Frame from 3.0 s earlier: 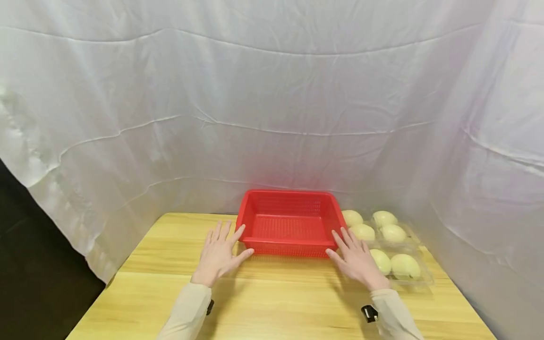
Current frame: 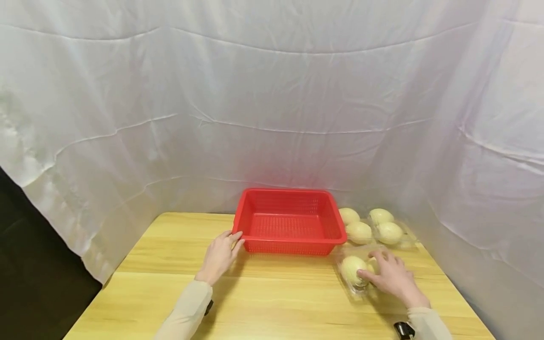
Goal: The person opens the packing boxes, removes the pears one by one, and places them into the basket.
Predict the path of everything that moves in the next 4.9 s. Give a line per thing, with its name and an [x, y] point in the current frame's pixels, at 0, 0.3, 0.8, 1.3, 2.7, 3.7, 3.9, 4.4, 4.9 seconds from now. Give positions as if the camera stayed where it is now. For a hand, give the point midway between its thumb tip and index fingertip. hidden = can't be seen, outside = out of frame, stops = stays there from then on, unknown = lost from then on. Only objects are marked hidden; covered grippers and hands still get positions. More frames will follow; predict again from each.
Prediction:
clear plastic clamshell box: [371, 270] [363, 273] [348, 276] [329, 280] [292, 285] [286, 281] stops
pale yellow pear: [354, 270] [346, 274] [334, 279] [317, 284] [288, 296] [279, 292] stops
pale yellow pear: [379, 267] [369, 270] [355, 272] [335, 273] [294, 276] [287, 268] stops
left hand: [245, 237] [246, 237] [246, 237] [245, 237] [246, 237] [264, 280] [265, 288] [267, 297] [267, 297]
right hand: [364, 262] [356, 266] [342, 269] [323, 275] [293, 290] [274, 291] [269, 291] stops

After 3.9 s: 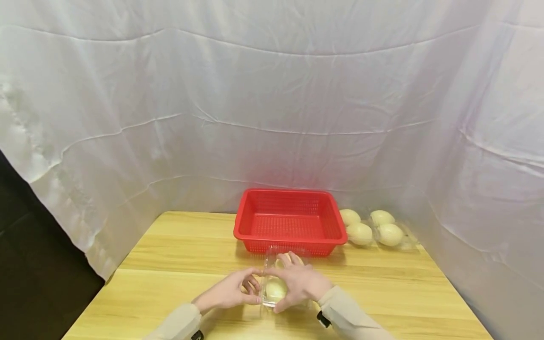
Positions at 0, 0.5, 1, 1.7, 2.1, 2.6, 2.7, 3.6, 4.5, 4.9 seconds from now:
left hand: [264, 286] [266, 296] [266, 296] [261, 279] [265, 258] [267, 257] [267, 258] [269, 253] [263, 261] [262, 262]
right hand: [269, 290] [269, 290] [269, 288] [266, 292] [267, 290] [268, 290] [268, 290] [268, 290] [277, 287] [298, 273]

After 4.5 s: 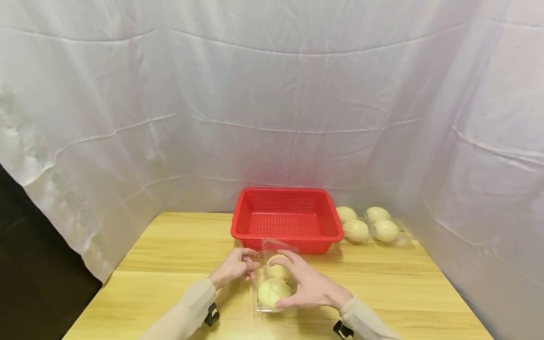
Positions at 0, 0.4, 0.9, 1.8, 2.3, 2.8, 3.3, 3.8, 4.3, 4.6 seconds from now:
clear plastic clamshell box: [277, 281] [279, 281] [282, 282] [288, 283] [292, 282] stops
left hand: [260, 260] [259, 261] [260, 261] [261, 260] [263, 257] [264, 256] [265, 257] [264, 259] [285, 283] [288, 285]
right hand: [275, 285] [295, 270] [317, 260] [346, 263] [349, 269] [340, 266] [326, 238] [322, 239] stops

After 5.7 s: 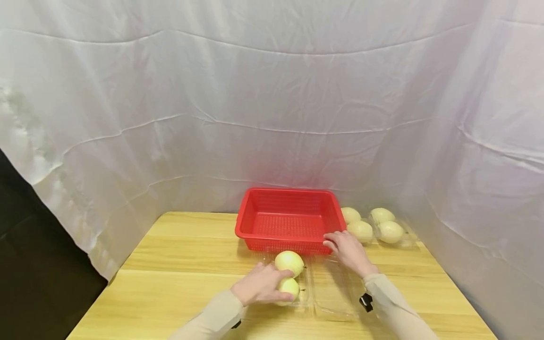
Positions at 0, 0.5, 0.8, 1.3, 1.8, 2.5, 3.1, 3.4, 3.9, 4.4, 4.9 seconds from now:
pale yellow pear: [285, 290] [286, 290] [286, 286] [284, 273] [273, 251] [258, 231] [256, 217] [258, 217] [261, 219] [262, 226] [261, 229]
left hand: [296, 287] [298, 289] [297, 287] [293, 274] [282, 250] [265, 228] [263, 209] [269, 213] [274, 220] [274, 227] [272, 230]

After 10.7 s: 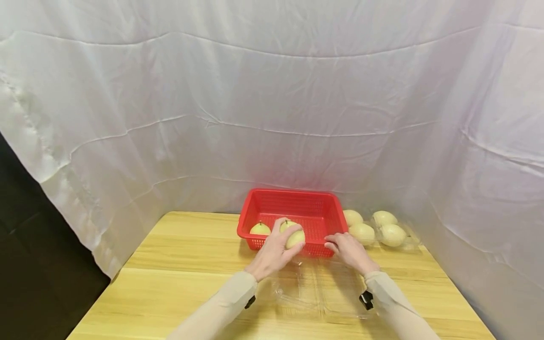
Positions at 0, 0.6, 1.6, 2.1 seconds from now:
pale yellow pear: [292, 235] [287, 221] [286, 230] hidden
left hand: [304, 237] [298, 221] [298, 231] [302, 230]

